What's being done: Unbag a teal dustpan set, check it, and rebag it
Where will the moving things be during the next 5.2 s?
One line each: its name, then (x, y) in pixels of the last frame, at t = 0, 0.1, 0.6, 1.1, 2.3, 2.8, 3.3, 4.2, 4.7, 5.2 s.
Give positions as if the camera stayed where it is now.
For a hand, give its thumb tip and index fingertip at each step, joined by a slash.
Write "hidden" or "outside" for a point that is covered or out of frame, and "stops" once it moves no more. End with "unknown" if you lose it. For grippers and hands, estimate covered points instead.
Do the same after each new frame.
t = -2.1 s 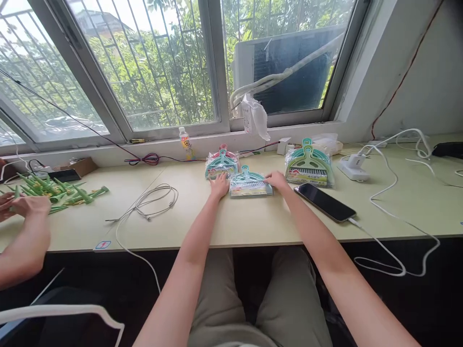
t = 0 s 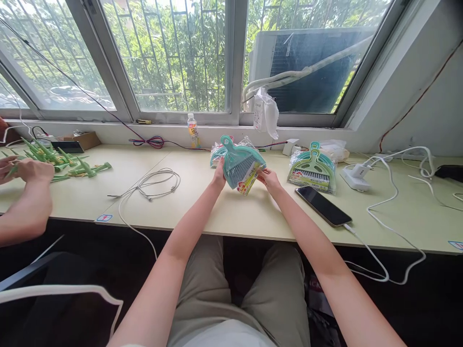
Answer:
teal dustpan: (241, 163) (239, 164) (245, 172) (246, 170) hidden (249, 175) (237, 190) (240, 190) (235, 190) (239, 190)
small teal brush: (242, 167) (240, 167) (245, 173) (247, 172) hidden (250, 180) (265, 180) (273, 190) (270, 190) (267, 184)
clear plastic bag: (239, 162) (237, 160) (200, 155) (194, 157) (167, 170) stops
colorful label card: (250, 178) (248, 180) (253, 179) (253, 177) (276, 190) (273, 195) stops
left hand: (222, 156)/(230, 155) (220, 156)/(232, 155) (183, 157)/(187, 153) (188, 166)/(184, 161) unknown
right hand: (252, 168)/(259, 170) (251, 170)/(257, 170) (257, 169)/(260, 169) (259, 168)/(261, 167) (279, 167)/(282, 160) (249, 168)/(253, 172) (261, 166)/(265, 172) (267, 182)/(271, 183) (266, 182)/(273, 183) (262, 174)/(265, 174)

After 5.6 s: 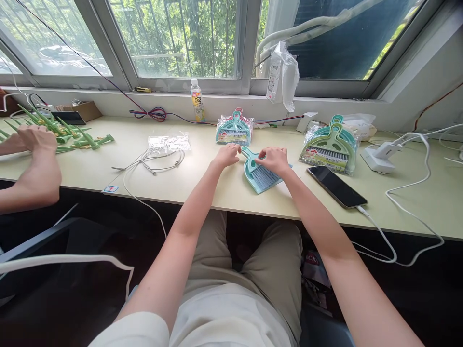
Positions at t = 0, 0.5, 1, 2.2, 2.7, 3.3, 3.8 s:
teal dustpan: (258, 174) (259, 177) (257, 175) (253, 147) (249, 145) (257, 148) (256, 146)
small teal brush: (262, 173) (262, 174) (260, 173) (255, 151) (250, 148) (258, 148) (257, 146)
colorful label card: (287, 168) (287, 168) (287, 168) (287, 168) (281, 169) (265, 157) (260, 154)
left hand: (237, 158)/(240, 155) (243, 156)/(248, 154) (244, 155)/(246, 155) (250, 148)/(248, 146) (246, 147)/(242, 143) (255, 154)/(251, 149) (252, 156)/(251, 147)
right hand: (255, 160)/(260, 161) (252, 162)/(256, 163) (252, 161)/(256, 164) (280, 140)/(276, 136) (268, 163)/(268, 158) (268, 142)/(273, 142) (276, 136)/(282, 134)

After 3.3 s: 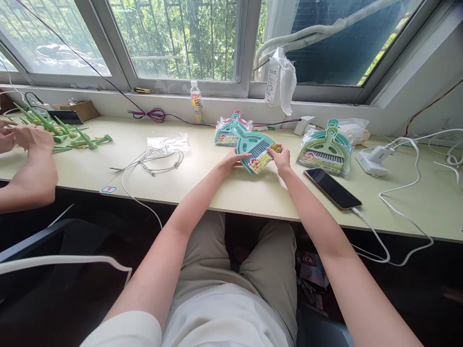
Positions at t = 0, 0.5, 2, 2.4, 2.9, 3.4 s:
teal dustpan: (255, 150) (254, 148) (259, 149) (258, 151) (261, 148) (264, 145)
small teal brush: (257, 150) (256, 148) (261, 150) (259, 151) (262, 149) (266, 145)
clear plastic bag: (169, 145) (169, 145) hidden (186, 143) (220, 123) (219, 134)
colorful label card: (264, 159) (261, 156) (266, 154) (265, 155) (268, 153) (271, 150)
right hand: (266, 144)/(271, 145) (275, 139)/(281, 137) (267, 153)/(267, 153) (264, 154)/(267, 154) (267, 153)/(269, 153) (271, 151)/(272, 151)

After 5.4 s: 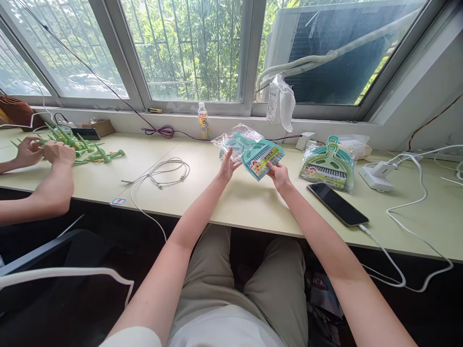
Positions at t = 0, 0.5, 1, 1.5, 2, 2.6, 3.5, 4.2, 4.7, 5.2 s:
teal dustpan: (260, 156) (263, 157) (273, 151) (262, 153) (262, 160) (258, 153) (261, 152) (261, 151) (270, 145) (259, 150)
small teal brush: (262, 156) (265, 158) (273, 153) (263, 154) (263, 161) (259, 154) (262, 153) (262, 152) (271, 146) (260, 151)
clear plastic bag: hidden (257, 151) (270, 147) (260, 146) (259, 152) (257, 146) (259, 146) (259, 146) (271, 144) (261, 148)
colorful label card: (265, 162) (268, 163) (276, 159) (265, 161) (267, 168) (263, 162) (266, 160) (266, 159) (274, 154) (264, 159)
right hand: (266, 162)/(267, 161) (267, 164)/(271, 162) (274, 161)/(283, 161) (264, 161)/(273, 160) (274, 163)/(271, 164) (270, 158)/(266, 160) (266, 161)/(269, 159) (267, 161)/(269, 159) (274, 156)/(277, 153) (263, 161)/(269, 158)

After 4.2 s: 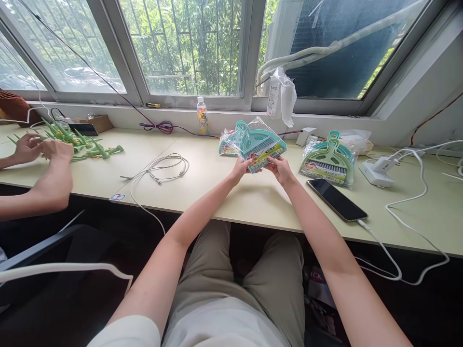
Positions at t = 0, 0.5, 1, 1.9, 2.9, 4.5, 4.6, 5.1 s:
teal dustpan: (260, 147) (270, 141) (259, 145) (258, 147) (257, 147) (252, 149) (251, 148) (253, 155)
small teal brush: (261, 147) (270, 142) (260, 146) (259, 149) (258, 149) (253, 151) (252, 149) (254, 156)
clear plastic bag: (259, 142) (270, 140) (261, 143) (260, 147) (258, 147) (253, 150) (252, 148) (254, 156)
colorful label card: (265, 155) (273, 150) (264, 155) (262, 156) (261, 157) (255, 160) (254, 158) (254, 165)
left hand: (256, 158)/(253, 150) (269, 169)/(269, 163) (256, 156)/(247, 146) (257, 161)/(246, 151) (255, 162)/(246, 151) unknown
right hand: (266, 157)/(268, 155) (273, 152)/(277, 149) (262, 156)/(268, 154) (264, 156)/(265, 156) (267, 159)/(269, 157) (274, 151)/(269, 149) (274, 151)/(269, 147) (268, 160)/(267, 158)

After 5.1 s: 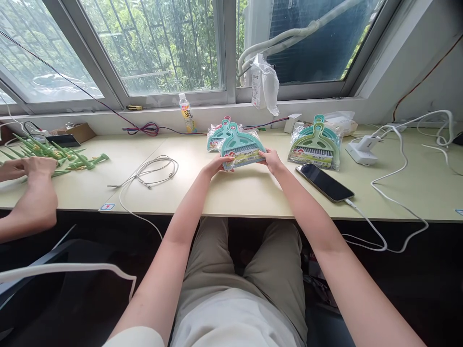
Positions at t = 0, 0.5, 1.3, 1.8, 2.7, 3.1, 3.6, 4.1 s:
teal dustpan: (241, 148) (248, 145) (245, 147) (252, 143) (244, 151) (244, 152) (251, 152) (246, 156)
small teal brush: (242, 149) (248, 146) (245, 149) (252, 145) (244, 152) (245, 153) (251, 153) (246, 157)
clear plastic bag: (242, 149) (248, 146) (245, 148) (252, 144) (244, 152) (245, 153) (251, 153) (246, 157)
colorful label card: (243, 158) (249, 154) (245, 158) (251, 153) (244, 160) (245, 160) (250, 161) (246, 164)
bagged teal dustpan set: (218, 138) (218, 138) (218, 138) (220, 137) (234, 168) (235, 170) (231, 166) (230, 168)
left hand: (235, 158)/(235, 153) (244, 161)/(240, 147) (236, 156)/(232, 153) (215, 149)/(209, 144) (224, 152)/(224, 160) (225, 146)/(226, 162) (222, 145)/(225, 159) (226, 147)/(226, 160)
right hand: (256, 152)/(255, 150) (264, 152)/(264, 149) (253, 154)/(258, 153) (262, 153)/(266, 152) (257, 156)/(260, 157) (255, 153)/(261, 151) (264, 160)/(267, 161) (258, 160)/(261, 162)

